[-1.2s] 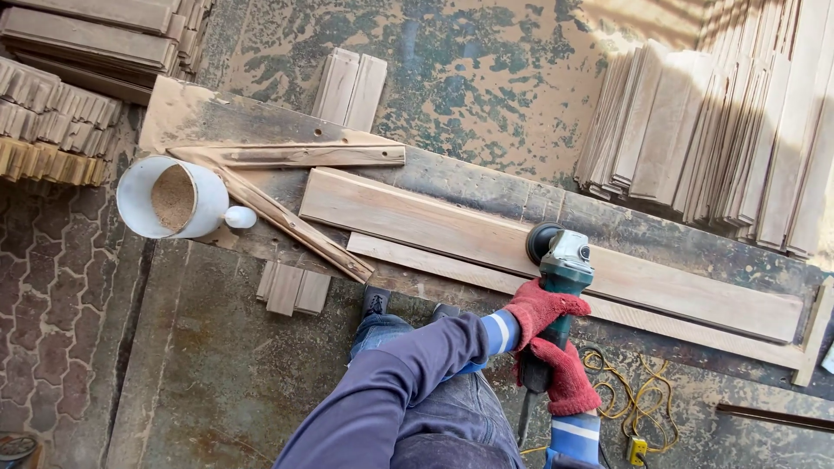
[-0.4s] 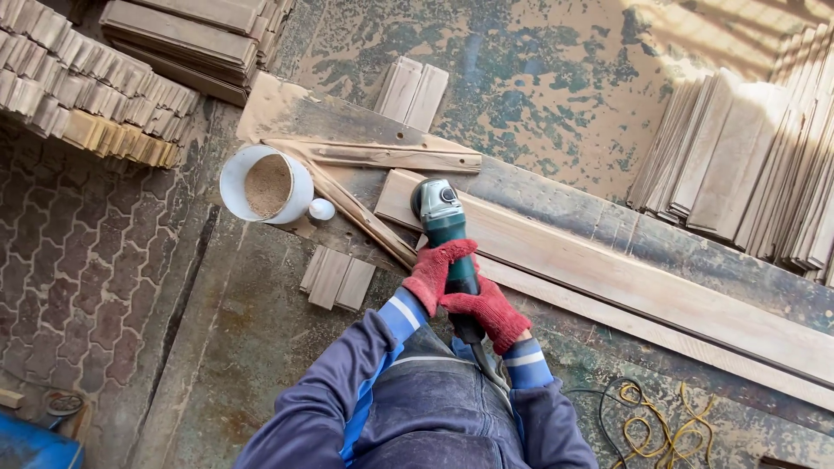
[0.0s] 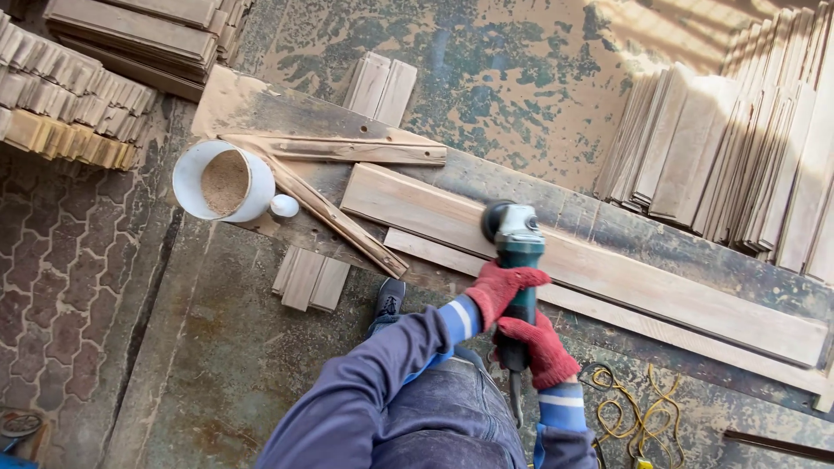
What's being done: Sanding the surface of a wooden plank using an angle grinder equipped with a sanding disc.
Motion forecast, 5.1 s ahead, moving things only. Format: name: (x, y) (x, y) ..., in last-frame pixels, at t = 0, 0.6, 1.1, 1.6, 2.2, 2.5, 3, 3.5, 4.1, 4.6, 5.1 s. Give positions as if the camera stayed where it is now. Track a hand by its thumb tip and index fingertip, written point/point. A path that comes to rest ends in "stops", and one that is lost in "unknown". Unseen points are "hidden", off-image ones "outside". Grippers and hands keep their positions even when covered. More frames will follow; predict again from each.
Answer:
teal angle grinder with sanding disc: (519, 257) (543, 275) (554, 282) (478, 263) (442, 255) (481, 272) (437, 245) (604, 306) (482, 256) (516, 267) (663, 389)
left hand: (540, 278)/(529, 271) (563, 299)/(553, 289) (571, 308)/(557, 300) (495, 281)/(489, 272) (468, 273)/(455, 264) (507, 296)/(492, 282) (473, 261)/(453, 257) (621, 338)/(599, 318) (511, 270)/(498, 266) (539, 281)/(531, 281) (681, 426)/(667, 410)
right hand: (502, 325)/(503, 318) (524, 340)/(517, 336) (527, 343)/(520, 336) (463, 327)/(464, 323) (418, 323)/(432, 318) (445, 337)/(455, 333) (426, 316)/(439, 299) (562, 358)/(564, 356) (471, 324)/(480, 310) (500, 326)/(503, 313) (627, 427)/(614, 413)

